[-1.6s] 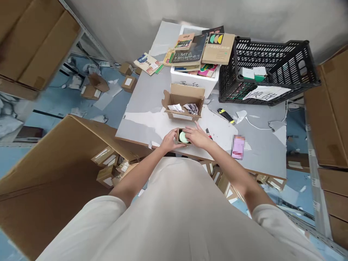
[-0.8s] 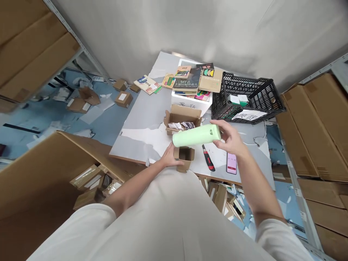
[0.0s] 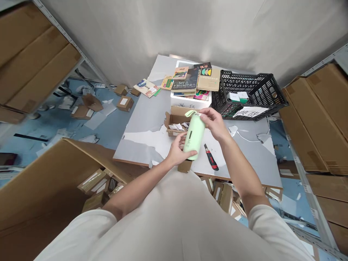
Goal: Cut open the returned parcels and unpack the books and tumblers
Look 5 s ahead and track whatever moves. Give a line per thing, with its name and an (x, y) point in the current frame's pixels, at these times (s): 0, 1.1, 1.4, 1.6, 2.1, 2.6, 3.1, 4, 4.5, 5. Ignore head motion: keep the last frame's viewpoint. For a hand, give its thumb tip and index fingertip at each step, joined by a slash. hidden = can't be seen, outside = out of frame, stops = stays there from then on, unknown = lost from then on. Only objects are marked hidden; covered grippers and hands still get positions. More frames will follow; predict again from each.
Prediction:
light green tumbler: (194, 136) (195, 128) (197, 130) (197, 130) (197, 129) (195, 139) (192, 148) hidden hidden hidden
green and white tumbler box: (185, 165) (185, 165) (185, 165) (185, 165) (185, 165) (184, 159) (185, 156) (187, 158) (187, 158) (183, 150)
left hand: (195, 153)/(188, 135) (184, 145)/(185, 141) (177, 141)/(189, 144) (179, 143)/(188, 142) (183, 148)/(185, 140) (187, 169)/(185, 148) (187, 161)/(185, 146) (181, 165)/(183, 152) (184, 164)/(185, 146) (184, 161)/(177, 139)

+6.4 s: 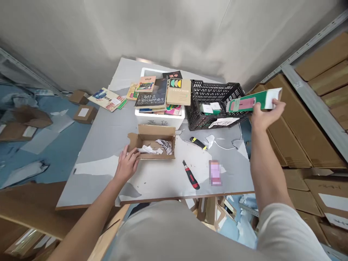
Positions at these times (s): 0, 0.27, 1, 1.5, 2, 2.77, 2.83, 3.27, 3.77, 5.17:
green and white tumbler box: (254, 102) (225, 108) (215, 103) (221, 112) (221, 112) (221, 112) (221, 112) (221, 112) (221, 112) hidden
open cardboard box with packing paper: (154, 144) (154, 147) (154, 145) (155, 144) (155, 147) (225, 245) (226, 249) (212, 260) hidden hidden
left hand: (137, 160)/(140, 154) (137, 162)/(139, 157) (140, 161)/(141, 151) (137, 163)/(135, 150) (140, 164)/(137, 152) (204, 240)/(212, 215) (210, 246)/(217, 223) (218, 239)/(219, 221) (155, 191)/(151, 181) unknown
right hand: (254, 104)/(265, 100) (224, 108)/(231, 105) (203, 119)/(205, 115) (189, 128)/(192, 116) (167, 165)/(170, 156) outside outside outside (194, 184)/(193, 179) (59, 249)/(64, 236)

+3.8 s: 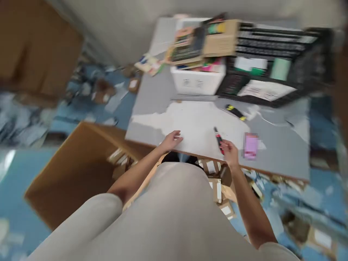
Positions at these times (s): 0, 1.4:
right hand: (220, 144)/(219, 141) (125, 165)/(127, 160)

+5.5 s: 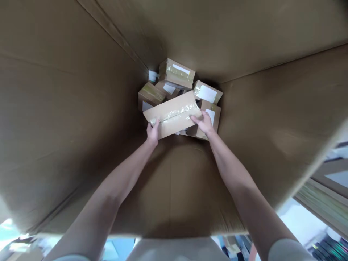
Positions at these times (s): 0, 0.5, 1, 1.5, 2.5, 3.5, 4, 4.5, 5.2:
large parcel with shiny tape seam: (173, 115) hidden outside outside hidden outside stops
long taped parcel with two white labels: (210, 118) (210, 118) (210, 118) (210, 118) (210, 118) (210, 118) (206, 119) (197, 126) hidden

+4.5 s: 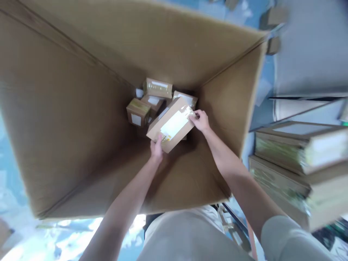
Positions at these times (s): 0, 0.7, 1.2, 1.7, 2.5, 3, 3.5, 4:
long taped parcel with two white labels: (172, 125) outside outside outside (329, 252) (319, 237) (310, 235) (306, 231)
right hand: (191, 117)/(192, 114) outside outside outside unknown

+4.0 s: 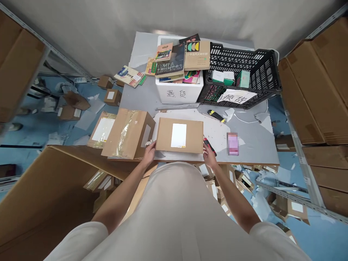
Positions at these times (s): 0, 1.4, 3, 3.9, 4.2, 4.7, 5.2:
left hand: (158, 147)/(160, 139) (158, 129)/(160, 131) (157, 134)/(159, 135) (160, 145)/(159, 142) (160, 131)/(158, 139) (167, 137)/(161, 137) (167, 137)/(160, 138)
right hand: (201, 155)/(201, 143) (206, 135)/(201, 139) (204, 137)/(199, 140) unknown

